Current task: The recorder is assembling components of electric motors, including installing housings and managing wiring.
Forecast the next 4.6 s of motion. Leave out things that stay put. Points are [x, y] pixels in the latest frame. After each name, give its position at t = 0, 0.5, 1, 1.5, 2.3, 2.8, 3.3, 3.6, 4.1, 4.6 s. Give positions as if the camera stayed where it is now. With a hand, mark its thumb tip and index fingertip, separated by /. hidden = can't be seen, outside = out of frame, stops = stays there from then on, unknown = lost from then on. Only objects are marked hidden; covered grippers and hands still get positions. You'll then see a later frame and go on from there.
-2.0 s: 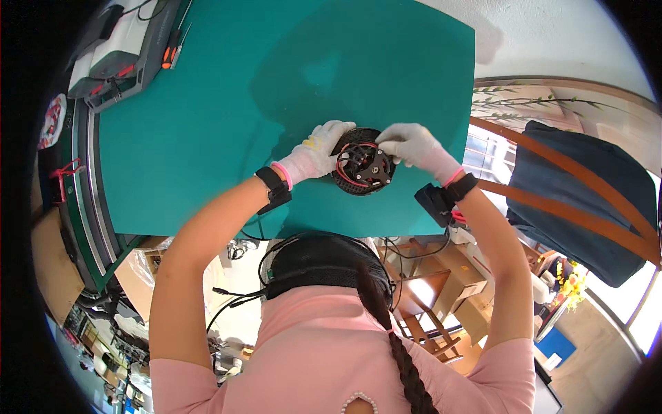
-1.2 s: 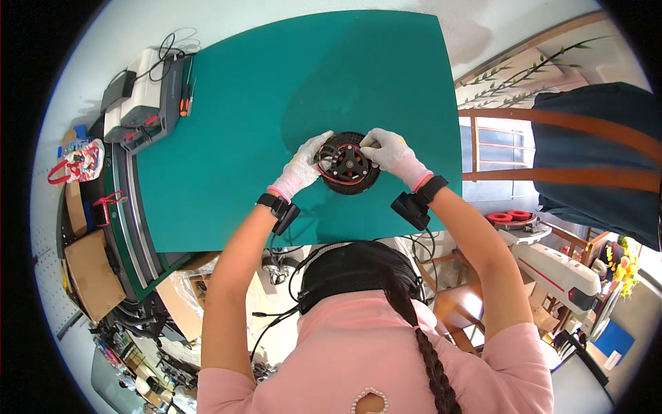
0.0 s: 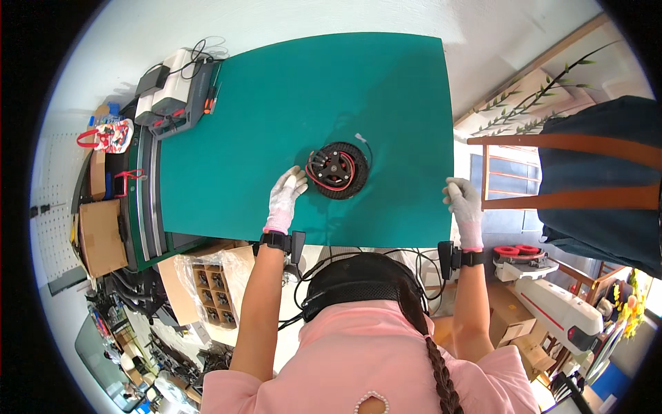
black hub motor wheel with red wires: [338, 171] [341, 171] [356, 177] stops
left hand: [292, 175]/[296, 168] [286, 169]/[290, 162] [319, 148]/[328, 139] [356, 134]/[364, 137] [342, 160]/[350, 156] [336, 162]/[345, 158] [337, 167]/[346, 150] [338, 168]/[346, 143] [340, 171]/[343, 144] [340, 176]/[343, 147]
right hand: [450, 185]/[446, 181] [367, 160]/[367, 153] [363, 149]/[362, 146] [374, 158]/[375, 150] [361, 157]/[358, 149] [358, 157]/[354, 153] [349, 155]/[353, 154] stops

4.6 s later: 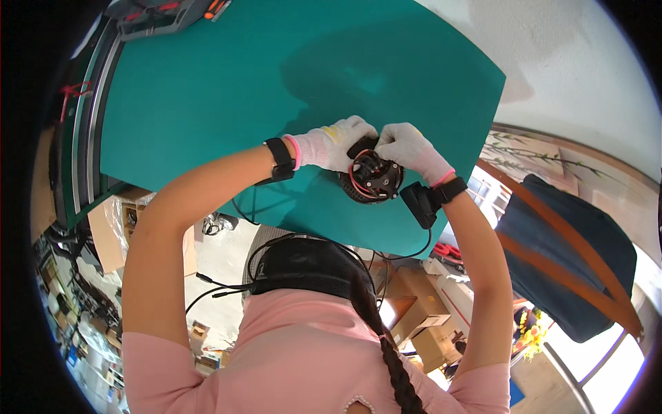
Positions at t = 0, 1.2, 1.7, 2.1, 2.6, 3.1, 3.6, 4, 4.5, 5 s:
left hand: [362, 169]/[374, 136] [359, 168]/[369, 131] [358, 159]/[367, 132] [359, 160]/[365, 134] [364, 160]/[369, 137] [362, 155]/[368, 132] [345, 138]/[353, 123] [208, 156]/[206, 147] [207, 270]/[209, 276] [209, 301]/[209, 297]
right hand: [380, 153]/[386, 151] [377, 152]/[379, 152] [381, 159]/[377, 152] [381, 157]/[375, 155] [377, 155]/[378, 150] [390, 161]/[390, 158] [427, 182]/[424, 176] [456, 220]/[457, 215] [418, 198]/[428, 180] [359, 181]/[384, 152]

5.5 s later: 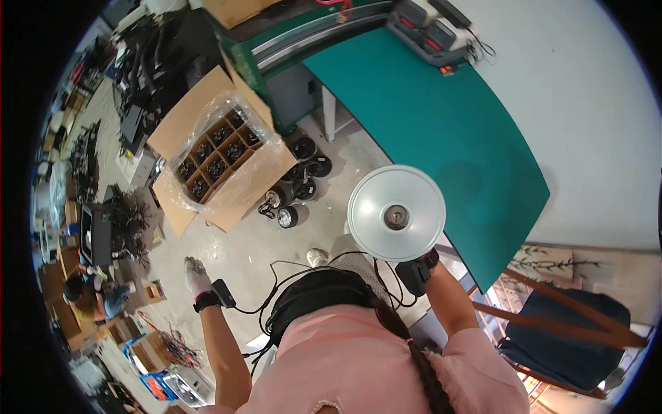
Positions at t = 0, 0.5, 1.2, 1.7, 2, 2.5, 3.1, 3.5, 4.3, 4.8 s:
black hub motor wheel with red wires: [396, 213] [359, 128] [222, 149] [225, 130] [233, 129] stops
left hand: [185, 262]/[186, 257] [207, 290]/[208, 287] [201, 289]/[203, 290] [178, 286]/[179, 285] [182, 296]/[183, 295] [186, 283]/[187, 282] [232, 309]/[232, 308] [224, 314]/[222, 311] [167, 263]/[169, 261] [193, 222]/[196, 221]
right hand: [414, 202]/[392, 190] [353, 130]/[337, 127] [235, 141]/[241, 133] [234, 139]/[233, 124] [241, 139]/[241, 124] [251, 138]/[252, 121] [386, 234]/[393, 228] [377, 252]/[385, 247] [271, 232]/[271, 233] [278, 223]/[273, 220]

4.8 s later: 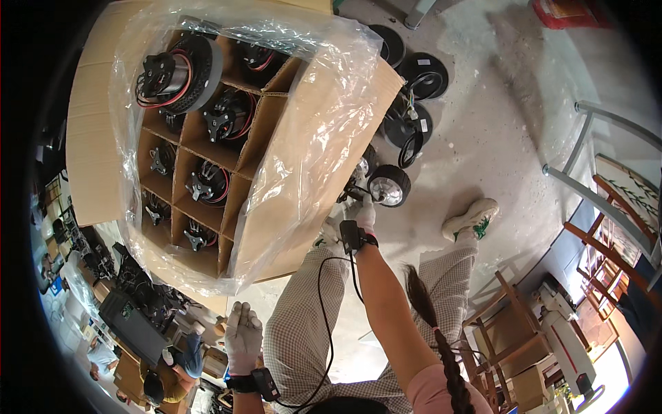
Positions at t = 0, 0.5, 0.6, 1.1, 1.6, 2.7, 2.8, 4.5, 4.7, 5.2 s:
silver hub motor wheel with black cable: [388, 186] [408, 201] [424, 211] hidden hidden hidden hidden hidden hidden hidden
left hand: [234, 313]/[237, 306] [263, 331]/[268, 323] [277, 328]/[282, 319] unknown
right hand: [367, 194]/[356, 192] [418, 208]/[407, 212] [434, 222]/[420, 228] unknown

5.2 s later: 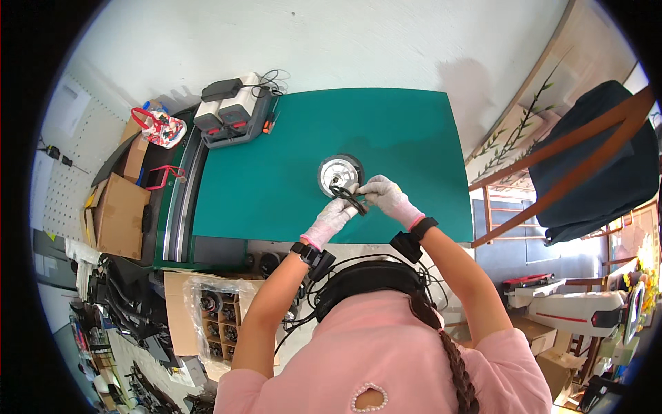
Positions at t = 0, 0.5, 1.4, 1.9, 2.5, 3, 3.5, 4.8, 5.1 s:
silver hub motor wheel with black cable: [340, 176] [337, 171] [336, 178] [342, 181] [356, 185] [383, 184] [393, 186] [400, 186] [392, 187]
left hand: [358, 207]/[358, 188] [341, 188]/[346, 187] [361, 223]/[366, 215] [354, 224]/[348, 216] [385, 187]/[369, 187] [379, 181]/[364, 183] [383, 188]/[372, 187] [492, 209]/[498, 188] [484, 213]/[478, 161]
right hand: [366, 200]/[359, 193] [353, 190]/[356, 182] [377, 211]/[379, 182] [521, 296]/[518, 298] [565, 316]/[563, 307] [583, 259]/[578, 249] [579, 227]/[570, 219] [495, 224]/[468, 230] [492, 219]/[470, 222]

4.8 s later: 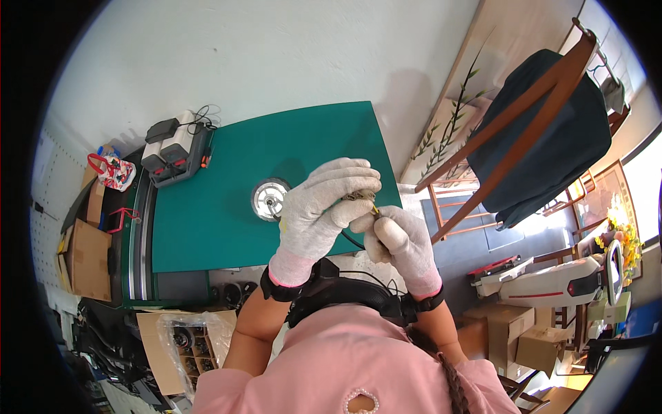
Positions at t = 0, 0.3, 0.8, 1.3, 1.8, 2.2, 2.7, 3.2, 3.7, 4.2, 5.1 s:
silver hub motor wheel with black cable: [271, 200] [271, 201] [270, 206] [270, 210] [269, 213] [259, 217] [270, 212] [268, 210] [274, 208] [279, 205] [293, 206]
left hand: [367, 203]/[372, 182] [367, 210]/[352, 160] [367, 211]/[351, 168] [376, 219]/[376, 186] [372, 217]/[368, 189] [335, 188]/[331, 165] [342, 182]/[349, 164] [347, 177]/[352, 180] [373, 208]/[374, 208] [365, 206]/[364, 213] [426, 199]/[422, 195]
right hand: [380, 218]/[357, 229] [381, 214]/[363, 222] [385, 214]/[367, 220] [369, 228]/[358, 225] [370, 231]/[358, 232] [368, 229]/[356, 238] [374, 214]/[364, 229] [370, 214]/[354, 222] [399, 185]/[397, 170] [466, 181]/[459, 166] [516, 207]/[509, 196]

